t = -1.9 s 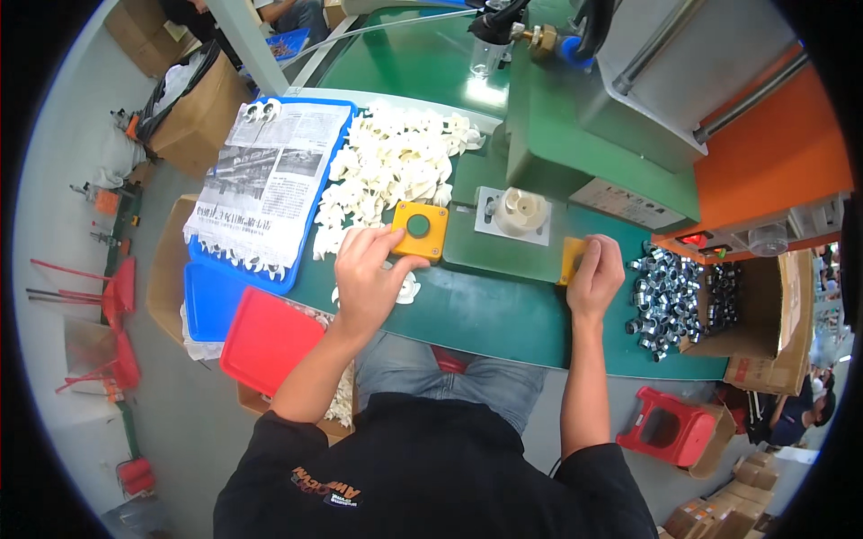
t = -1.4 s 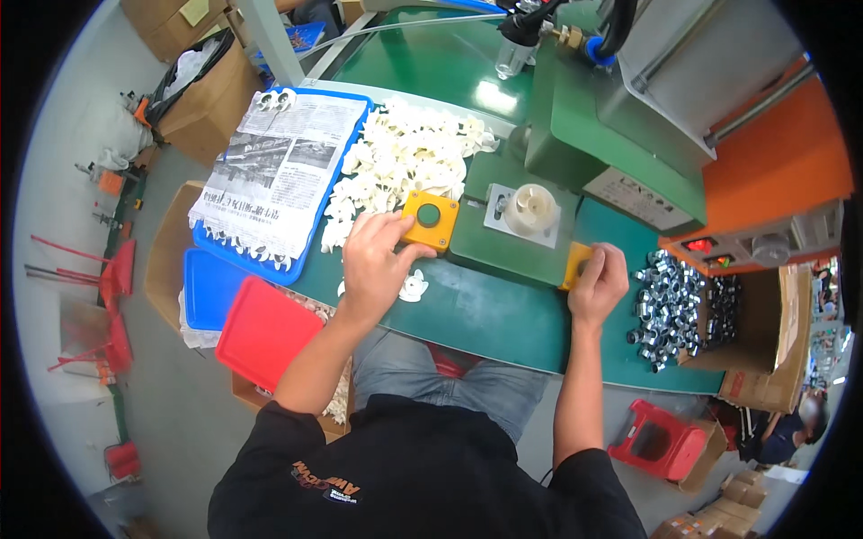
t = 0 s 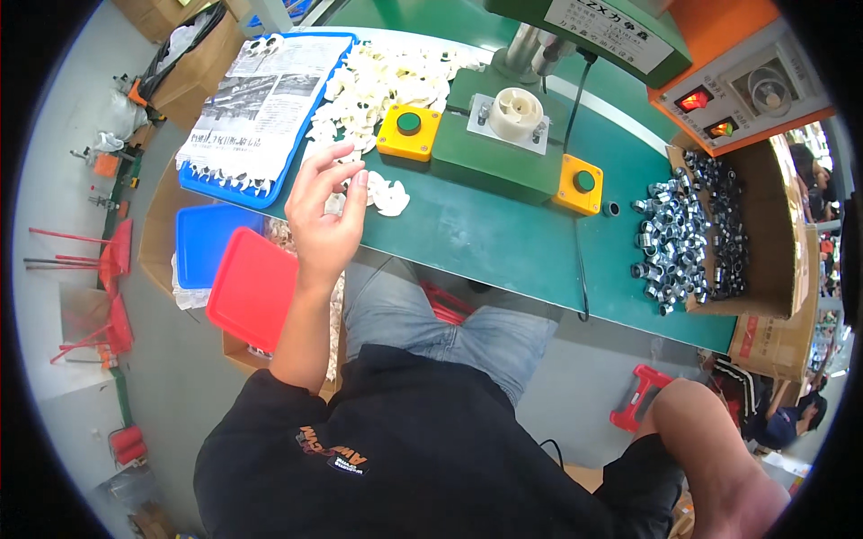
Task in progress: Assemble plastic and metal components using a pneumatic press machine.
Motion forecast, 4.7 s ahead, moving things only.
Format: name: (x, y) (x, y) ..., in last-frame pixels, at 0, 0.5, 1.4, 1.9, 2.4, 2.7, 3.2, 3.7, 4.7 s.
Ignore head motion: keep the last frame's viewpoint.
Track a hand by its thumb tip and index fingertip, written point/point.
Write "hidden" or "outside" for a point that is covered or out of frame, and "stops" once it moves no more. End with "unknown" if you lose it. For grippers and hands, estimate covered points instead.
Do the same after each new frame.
white plastic impeller: (518, 108) (518, 108) (518, 108) (518, 108) (518, 108) (518, 108) (518, 108) (518, 108) (522, 73)
shiny metal ring: hidden hidden (621, 217) (567, 121) (549, 70) (543, 71) (543, 71) (543, 71) (535, 74)
left hand: (361, 174)/(361, 163) (383, 178)/(385, 166) (474, 219)/(479, 206) (475, 229)/(479, 215) (439, 188)/(439, 172) (417, 157)/(414, 136) (409, 166)/(423, 129) (413, 142)/(414, 124) (541, 99)/(516, 69)

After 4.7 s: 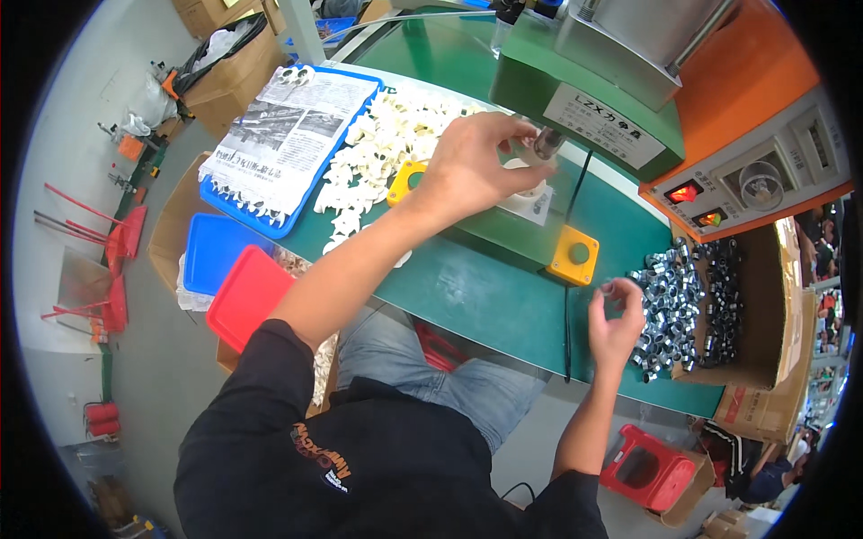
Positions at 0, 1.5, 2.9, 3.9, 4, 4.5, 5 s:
white plastic impeller: (529, 148) (313, 81) (321, 78) stops
shiny metal ring: (542, 147) hidden (321, 77) stops
shiny metal ring: (610, 288) (542, 146) stops
left hand: (545, 174)/(525, 140) (324, 83)/(306, 74) (529, 194)/(521, 163) (427, 228)/(429, 184) (428, 226)/(428, 183) (437, 207)/(439, 178) (482, 209)/(488, 170)
right hand: (597, 293)/(610, 282) (542, 212)/(548, 196) (602, 319)/(615, 308) (560, 277)/(580, 253) (560, 275)/(579, 252) (600, 318)/(624, 300) (611, 344)/(617, 339)

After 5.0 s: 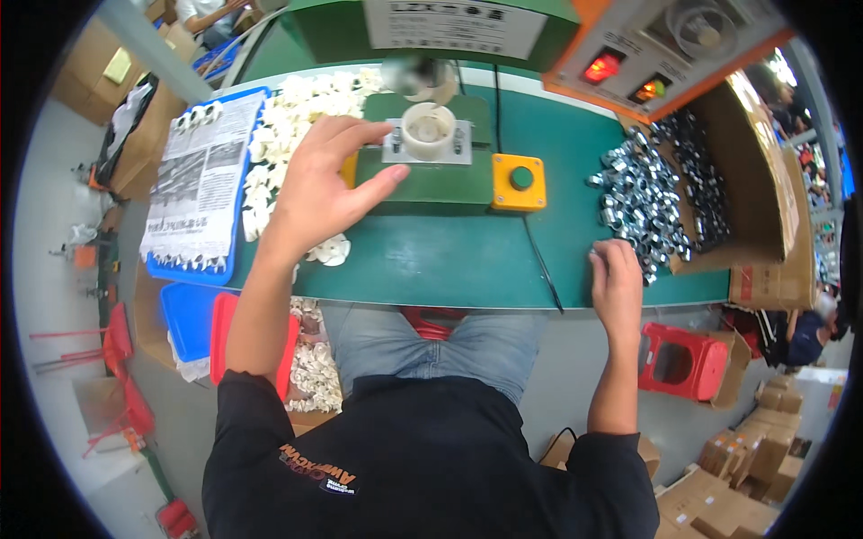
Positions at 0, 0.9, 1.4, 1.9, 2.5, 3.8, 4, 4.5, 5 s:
white plastic impeller: (429, 84) (300, 127) (227, 129) (222, 122) (221, 112) stops
white plastic impeller: hidden hidden hidden hidden (236, 218) (427, 124) stops
shiny metal ring: (425, 77) (304, 122) (229, 126) (222, 119) (221, 110) stops
shiny metal ring: (595, 249) (431, 88) (426, 84) stops
left hand: (394, 172)/(386, 130) (318, 139)/(294, 118) (238, 135)/(224, 124) (236, 127)/(226, 117) (241, 227)/(239, 195) (422, 129)/(408, 125) (423, 133)/(412, 129) (390, 142)/(382, 132) (328, 199)/(330, 175)
right hand: (594, 258)/(598, 251) (436, 108)/(444, 89) (448, 113)/(461, 95) (514, 178)/(518, 149) (529, 211)/(536, 176) (515, 215)/(525, 176) (515, 216)/(524, 176) (515, 215)/(524, 177) (507, 216)/(519, 178)

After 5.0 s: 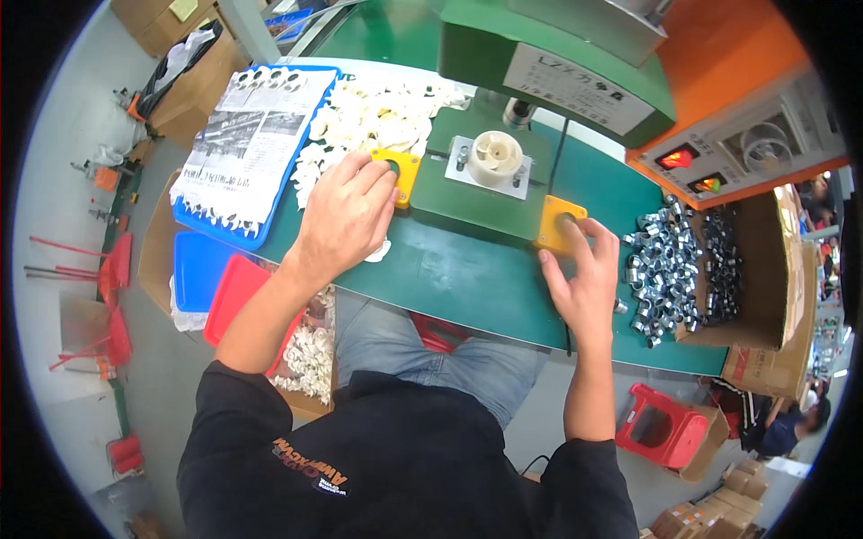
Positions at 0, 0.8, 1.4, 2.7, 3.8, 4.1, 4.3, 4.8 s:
white plastic impeller: (496, 151) (496, 151) (496, 151) (294, 111) (290, 118) (293, 118) (303, 108) (320, 81)
shiny metal ring: (515, 116) (515, 116) (515, 116) (296, 109) (291, 117) (293, 115) (303, 105) (320, 80)
left hand: (387, 196)/(396, 174) (379, 187)/(391, 160) (436, 182)/(441, 152) (312, 122)/(292, 92) (310, 130)/(292, 96) (313, 130)/(296, 99) (321, 117)/(309, 90) (339, 89)/(324, 72)
right hand: (548, 256)/(568, 224) (607, 311)/(619, 283) (595, 271)/(600, 259) (512, 127)/(546, 111) (545, 115)/(524, 113) (579, 130)/(552, 114) (574, 141)/(549, 112) (571, 180)/(566, 149)

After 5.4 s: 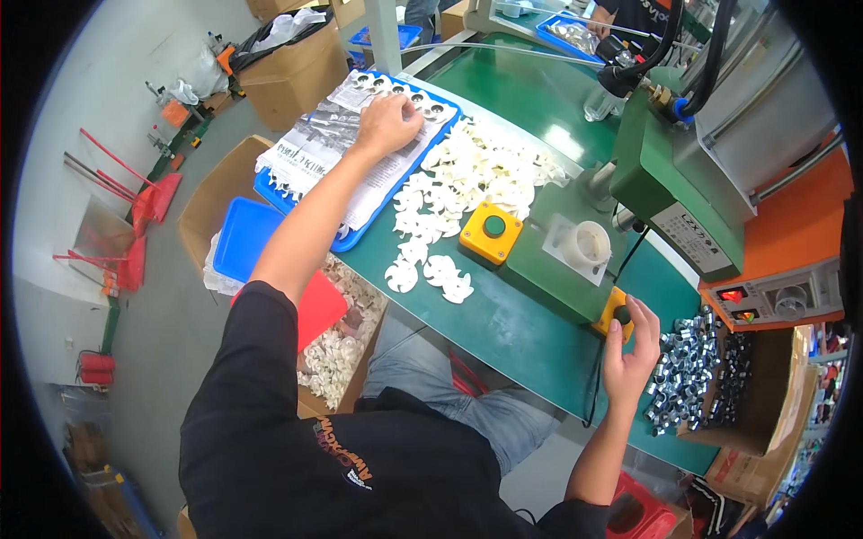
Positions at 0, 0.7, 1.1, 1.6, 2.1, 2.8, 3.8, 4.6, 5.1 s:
white plastic impeller: hidden hidden (503, 176) (591, 238) (592, 237) (601, 244) (587, 234) stops
left hand: (420, 117)/(408, 113) (457, 227)/(476, 213) (498, 194)/(511, 182) (577, 252)/(593, 236) (577, 254)/(584, 236) (576, 254)/(603, 244) (596, 234)/(585, 213) (488, 259)/(513, 225) (495, 241)/(505, 217)
right hand: (617, 324)/(629, 300) (604, 333)/(624, 311) (605, 333)/(625, 312) (601, 334)/(622, 313) (598, 334)/(622, 313) (597, 335)/(621, 313) (597, 335)/(620, 313) (601, 329)/(620, 312) (653, 373)/(673, 369)

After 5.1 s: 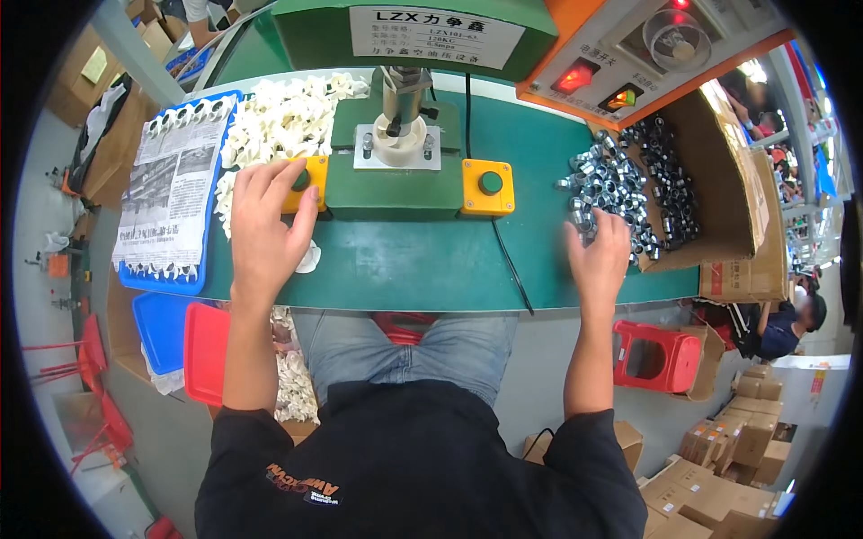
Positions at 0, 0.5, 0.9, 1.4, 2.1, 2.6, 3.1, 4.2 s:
white plastic impeller: (401, 135) (401, 135) (401, 135) (370, 109) (174, 163) (147, 122) (158, 115) (154, 119)
shiny metal ring: (399, 125) (399, 125) (399, 125) (371, 104) hidden hidden hidden hidden
shiny metal ring: hidden (548, 205) (524, 202) (418, 104) (374, 85) (374, 85) (374, 85) hidden
left hand: (308, 193)/(302, 164) (343, 192)/(338, 162) (378, 164)/(363, 124) (377, 127)/(348, 93) (183, 159)/(167, 148) (150, 116)/(148, 114) stops
right hand: (574, 225)/(594, 210) (547, 232)/(548, 212) (524, 213)/(532, 188) (422, 125)/(437, 98) (447, 158)/(460, 137) (268, 187)/(260, 155) (234, 110)/(230, 85) (227, 106)/(221, 94)

